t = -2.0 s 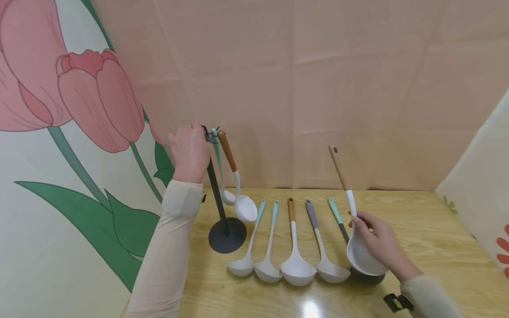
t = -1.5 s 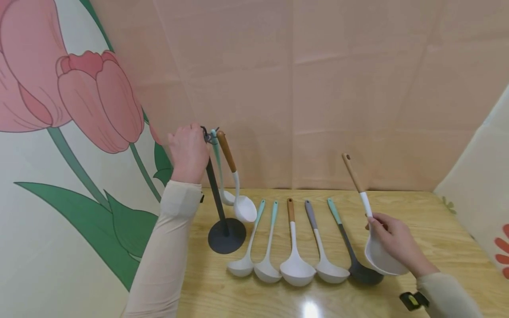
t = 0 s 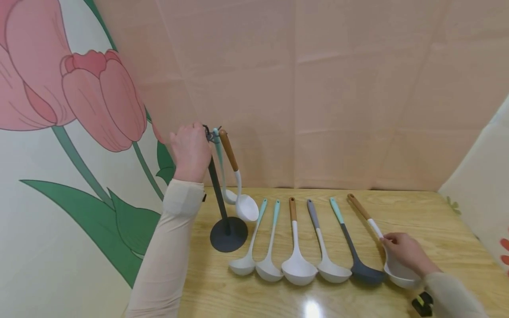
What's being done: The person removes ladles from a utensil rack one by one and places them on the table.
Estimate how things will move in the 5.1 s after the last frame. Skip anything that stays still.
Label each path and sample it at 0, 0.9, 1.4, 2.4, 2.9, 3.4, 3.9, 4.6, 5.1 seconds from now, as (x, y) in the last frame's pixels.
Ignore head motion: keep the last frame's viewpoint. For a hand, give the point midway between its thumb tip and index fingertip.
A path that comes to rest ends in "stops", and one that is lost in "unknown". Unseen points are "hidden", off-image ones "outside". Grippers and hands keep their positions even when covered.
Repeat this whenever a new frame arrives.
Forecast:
left hand: (212, 138) (212, 137) (212, 137) (216, 131) stops
right hand: (393, 238) (394, 243) (394, 244) (369, 225) (343, 226) (315, 227) (298, 230) (269, 220) (248, 208)

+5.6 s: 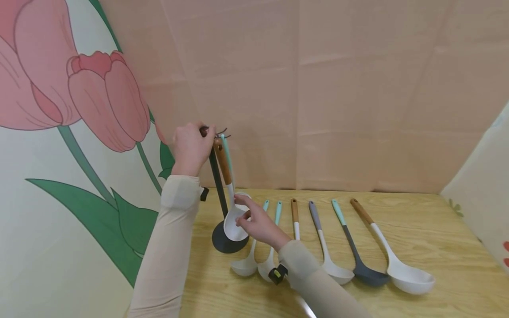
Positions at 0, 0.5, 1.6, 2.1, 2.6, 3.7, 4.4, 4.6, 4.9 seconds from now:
white ladle with wooden handle: (231, 190) (231, 194) (236, 199) (235, 199) (238, 200) (254, 201) (264, 206) (268, 208) (273, 209)
right hand: (244, 207) (241, 208) (245, 213) (245, 214) (247, 214) (260, 215) (270, 220) (275, 221) (280, 222)

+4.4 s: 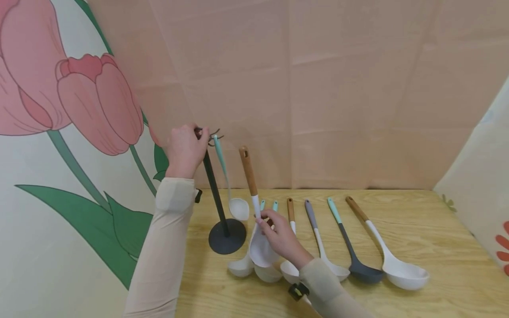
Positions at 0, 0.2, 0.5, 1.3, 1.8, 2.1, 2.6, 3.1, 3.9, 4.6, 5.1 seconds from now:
white ladle with wooden handle: (257, 206) (261, 208) (266, 209) (278, 210) (289, 212) (295, 212) (307, 210) (322, 209) (342, 208) (361, 210) (382, 214)
right hand: (265, 220) (270, 221) (276, 222) (288, 223) (300, 222) (305, 222) (321, 221) (342, 221) (383, 216) (409, 218) (417, 220)

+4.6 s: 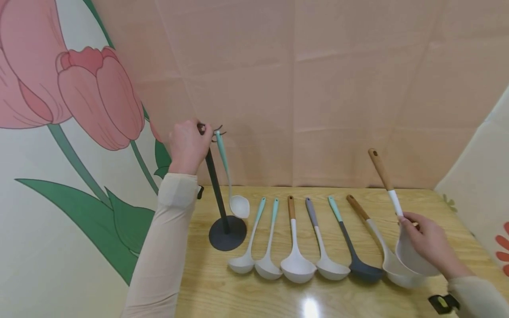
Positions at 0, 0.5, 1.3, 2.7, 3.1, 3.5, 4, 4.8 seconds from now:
white ladle with wooden handle: (399, 212) (407, 216) (415, 226) (415, 239) (416, 240) (419, 245) stops
right hand: (411, 217) (418, 219) (427, 226) (425, 241) (425, 242) (422, 231) (383, 223) (315, 219)

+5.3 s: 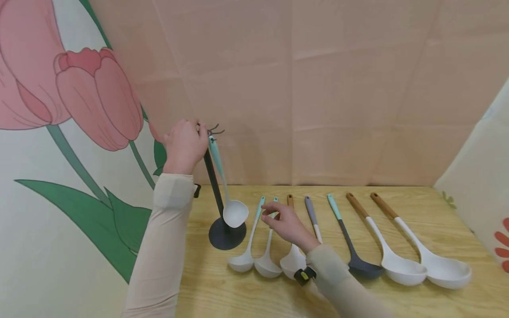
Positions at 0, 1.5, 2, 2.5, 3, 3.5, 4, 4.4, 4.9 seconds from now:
white ladle with turquoise handle: (224, 181) (223, 186) (228, 190) (229, 191) (231, 191) (235, 193) (241, 197) (252, 197) (264, 200)
right hand: (271, 212) (235, 204) (238, 206) (239, 208) (241, 207) (243, 207) (249, 211) (260, 210) (271, 213)

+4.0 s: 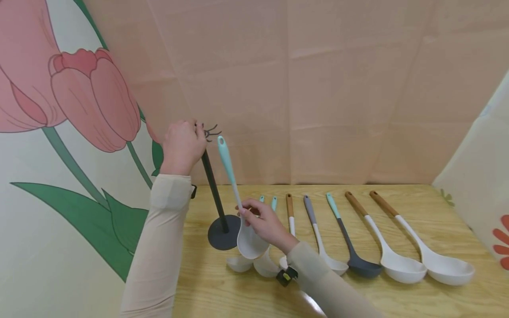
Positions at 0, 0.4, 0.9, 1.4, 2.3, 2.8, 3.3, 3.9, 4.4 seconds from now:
white ladle with turquoise handle: (238, 197) (249, 198) (260, 200) (276, 205) (309, 206) (330, 206) (357, 203) (389, 202) (411, 201)
right hand: (247, 211) (258, 210) (269, 213) (285, 216) (320, 218) (340, 217) (367, 213) (401, 211) (423, 209)

